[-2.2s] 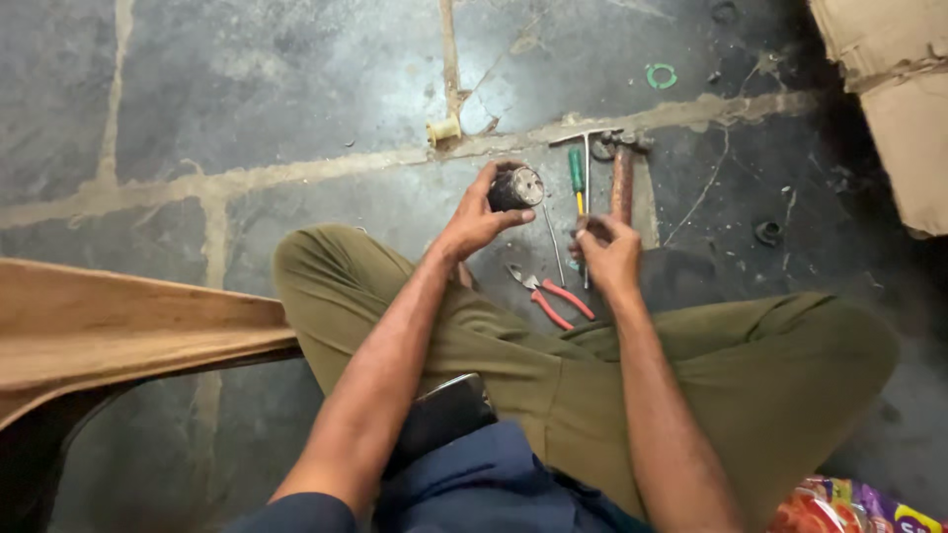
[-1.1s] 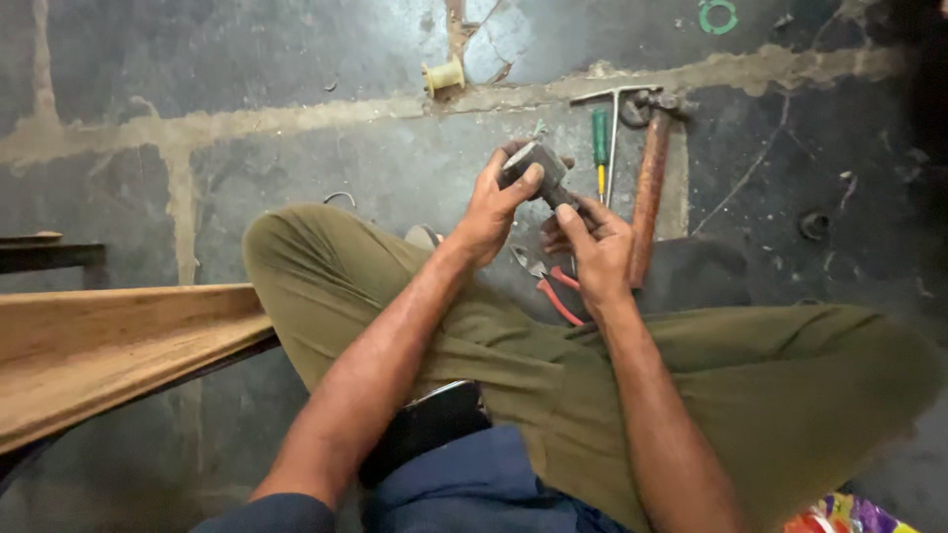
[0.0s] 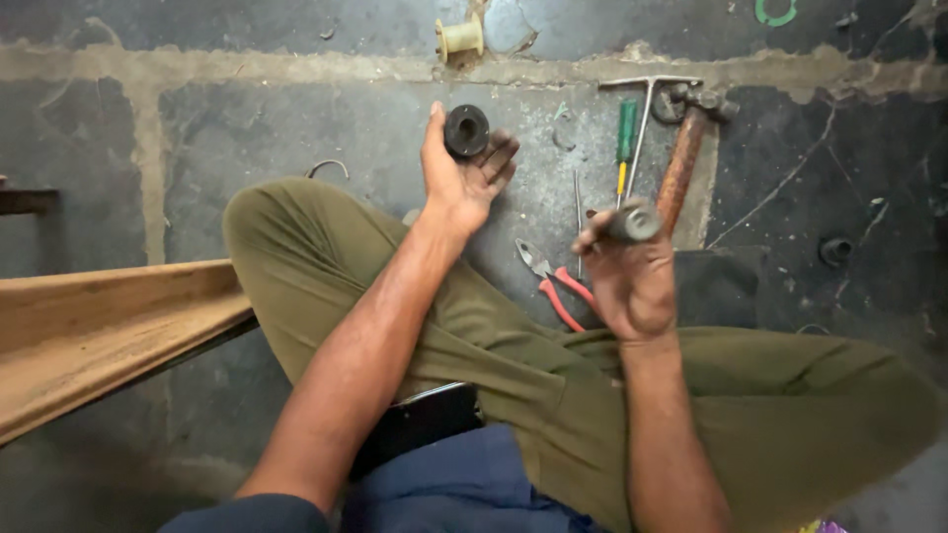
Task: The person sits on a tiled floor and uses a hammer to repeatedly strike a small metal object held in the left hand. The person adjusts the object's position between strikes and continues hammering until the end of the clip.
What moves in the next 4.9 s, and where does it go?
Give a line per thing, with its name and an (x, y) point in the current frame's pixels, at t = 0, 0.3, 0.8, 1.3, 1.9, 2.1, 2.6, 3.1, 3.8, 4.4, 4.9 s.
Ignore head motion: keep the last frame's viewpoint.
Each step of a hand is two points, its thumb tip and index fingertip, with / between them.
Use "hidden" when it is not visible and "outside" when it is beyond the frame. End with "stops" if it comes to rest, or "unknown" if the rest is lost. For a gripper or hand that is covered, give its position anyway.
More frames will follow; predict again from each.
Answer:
black cylindrical housing with white end cap: (467, 132) (468, 132) (466, 132) (486, 139) stops
ribbed metal plunger with spring: (630, 225) (655, 211) (627, 231) (624, 234) (602, 178) (590, 181) (585, 174) (584, 174) (586, 186) (604, 177) (609, 196)
left hand: (431, 107)/(481, 126) (478, 107)/(485, 127) (501, 138)/(447, 121) (503, 153)/(462, 108) (580, 153)/(596, 149) (574, 151)/(587, 167) (567, 144)/(580, 164) (568, 142)/(584, 157) (574, 153)/(578, 188) (595, 199)/(611, 154) (599, 213)/(615, 177)
right hand: (638, 250)/(628, 211) (651, 237)/(654, 193) (630, 249)/(625, 206) (623, 249)/(624, 207) (598, 202)/(618, 175) (577, 211)/(616, 174) (602, 201)/(612, 174) (595, 208)/(607, 183) (589, 211)/(609, 183) (605, 203)/(622, 174) (594, 211)/(611, 174)

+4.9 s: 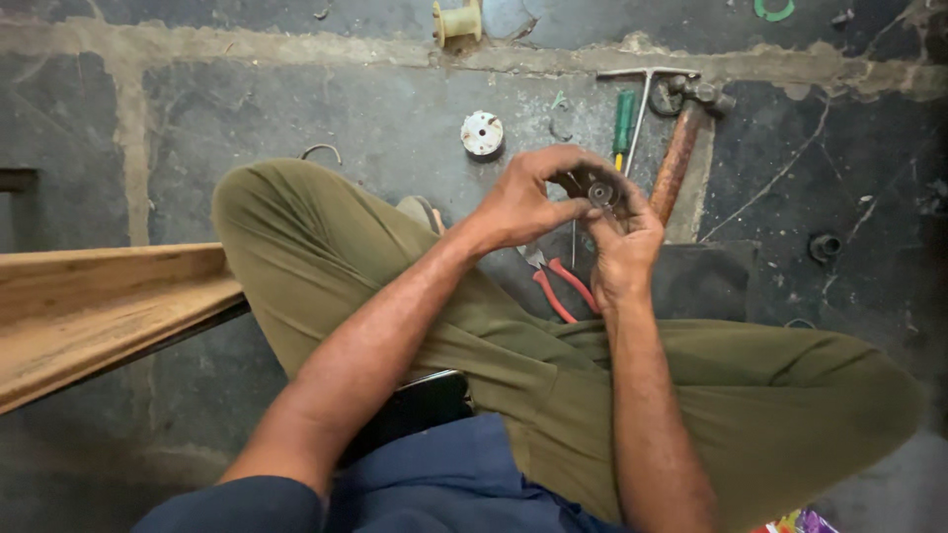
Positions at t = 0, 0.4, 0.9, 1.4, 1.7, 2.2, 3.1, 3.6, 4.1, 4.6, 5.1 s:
black cylindrical housing with white end cap: (481, 135) (481, 135) (481, 135) (481, 135) (481, 135) (481, 135) (488, 118) (498, 139) (509, 158) stops
ribbed metal plunger with spring: (600, 192) (600, 181) (644, 205) (619, 249) (596, 239) hidden hidden hidden hidden hidden hidden
pale yellow plastic spool: (458, 21) (458, 21) (458, 21) (458, 21) (458, 21) (458, 21) (458, 21) (458, 21) (473, 8) (607, 201) outside
left hand: (590, 209)/(607, 173) (587, 203)/(600, 159) (537, 108)/(536, 91) (458, 46)/(448, 20) (469, 63)/(449, 53) (450, 61)/(431, 52) (502, 152)/(499, 77) (504, 173)/(501, 111) (473, 45)/outside (596, 236)/(626, 170) (470, 166)/(493, 92)
right hand: (585, 208)/(602, 171) (628, 195)/(606, 174) (686, 201)/(636, 170) (659, 230)/(614, 220) (635, 173)/(590, 182) outside (728, 180)/(818, 153) (718, 188)/(783, 161) (682, 186)/(723, 164) (607, 222)/(629, 173) (692, 197)/(701, 176)

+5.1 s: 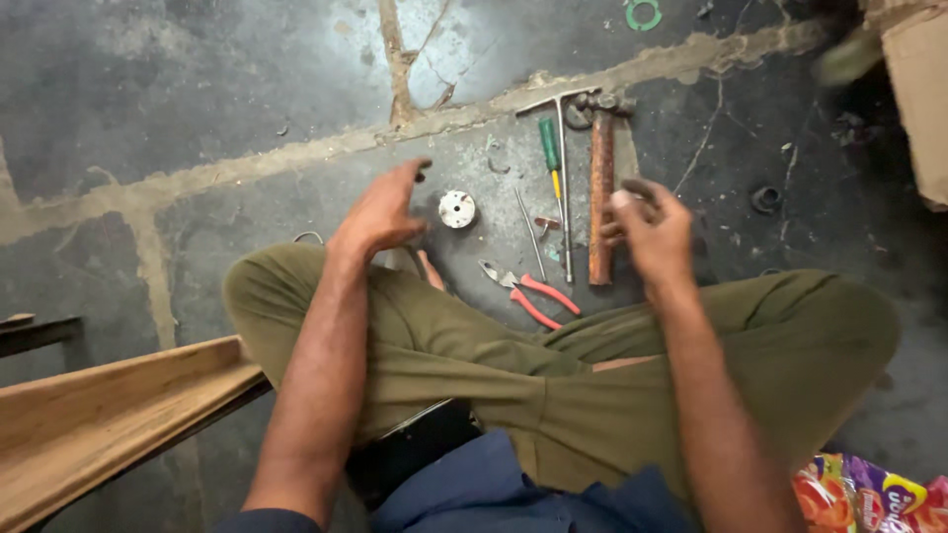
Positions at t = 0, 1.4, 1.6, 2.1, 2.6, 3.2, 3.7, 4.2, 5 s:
black cylindrical housing with white end cap: (456, 210) (456, 197) (457, 197) (468, 198) (480, 212) (496, 209) (505, 199) hidden hidden
thin metal rod: (529, 234) (529, 234) (529, 234) (529, 234) (524, 214) (574, 183) (512, 155) (525, 179) (536, 184)
wooden-handled ball-peen hammer: (601, 188) (601, 188) (601, 188) (601, 188) (601, 188) (601, 188) (601, 188) (605, 168) (598, 172)
left hand: (428, 223)/(430, 158) (469, 228)/(475, 167) (468, 228)/(473, 168) (478, 219)/(476, 177) (478, 236)/(488, 193) (515, 229)/(503, 173) (520, 166)/(524, 164) (523, 197)/(528, 186) (527, 203)/(531, 190)
right hand: (621, 196)/(626, 177) outside (405, 78)/(413, 14) (609, 204)/(621, 186) (527, 258)/(537, 233) (566, 188)/(572, 176) (566, 194)/(591, 148) (571, 201)/(600, 155) (583, 215)/(619, 155)

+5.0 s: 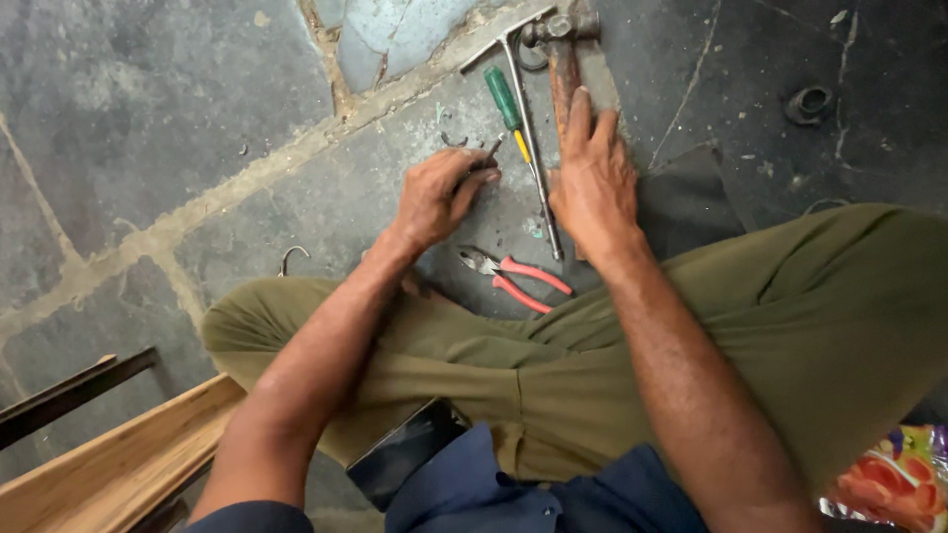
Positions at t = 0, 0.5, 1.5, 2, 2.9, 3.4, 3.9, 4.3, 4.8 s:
thin metal rod: (490, 152) (494, 162) (496, 149) (482, 153) (466, 164) (484, 170) (450, 156) (458, 160) (470, 168)
wooden-handled ball-peen hammer: (569, 116) (585, 134) (507, 275) (580, 221) (579, 229) (600, 231) (569, 220) (565, 233) (584, 241)
left hand: (486, 177)/(486, 161) (488, 182)/(485, 170) (470, 185)/(474, 162) (475, 176)/(475, 163) (474, 181)/(468, 169) (478, 188)/(475, 177) (461, 166)/(458, 158) (467, 175)/(461, 165) (468, 186)/(468, 174)
right hand: (561, 172)/(587, 91) (556, 124)/(575, 106) (490, 260)/(504, 190) (561, 222)/(570, 174) (564, 234)/(587, 171) (553, 273)/(587, 189) (550, 233)/(568, 170) (550, 243)/(571, 179) (543, 274)/(580, 184)

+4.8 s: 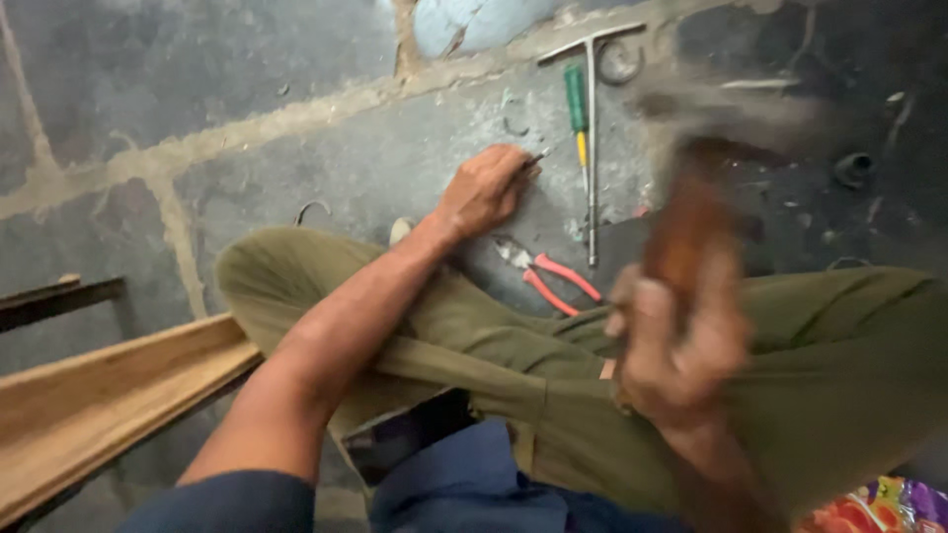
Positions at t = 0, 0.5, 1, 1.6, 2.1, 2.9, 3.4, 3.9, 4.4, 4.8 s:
thin metal rod: (532, 160) (504, 138) (518, 153) (527, 153) (508, 146) (529, 160) (527, 155) (518, 158) (529, 163) (506, 145)
wooden-handled ball-peen hammer: (681, 244) (630, 234) (594, 247) (583, 255) (625, 240) (598, 245) (598, 239) (609, 242) (748, 265) (629, 237)
left hand: (522, 178)/(526, 166) (513, 154)/(511, 150) (522, 168)/(516, 161) (520, 171)/(523, 158) (518, 163)/(512, 158) (526, 178)/(524, 166) (521, 177)/(523, 166) (524, 175)/(515, 170) (521, 182)/(519, 173) (516, 165)/(512, 162)
right hand: (647, 267)/(695, 189) (614, 239)/(648, 183) (581, 250)/(614, 193) (571, 247)/(600, 185) (610, 237)/(648, 180) (581, 244)/(620, 173) (589, 241)/(617, 189) (597, 252)/(631, 190) (626, 265)/(667, 199) (617, 237)/(643, 178)

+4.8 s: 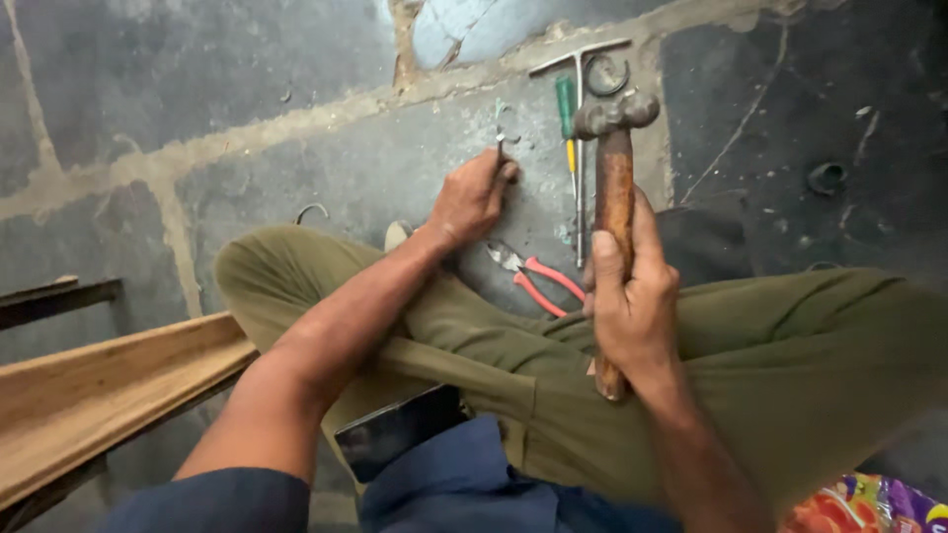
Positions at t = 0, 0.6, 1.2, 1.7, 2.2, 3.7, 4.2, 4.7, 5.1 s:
thin metal rod: (499, 152) (502, 162) (519, 172) (498, 154) (497, 166) (509, 173) (488, 158) (491, 168) (495, 166)
wooden-handled ball-peen hammer: (613, 237) (604, 239) (686, 243) (623, 232) (620, 239) (577, 252) (609, 244) (605, 248) (602, 249)
right hand: (601, 236)/(626, 182) (595, 248)/(623, 193) (641, 271)/(672, 207) (610, 230)/(632, 174) (609, 229)/(629, 183) (565, 249)/(586, 194) (598, 236)/(619, 188) (594, 242)/(616, 192) (591, 243)/(618, 190)

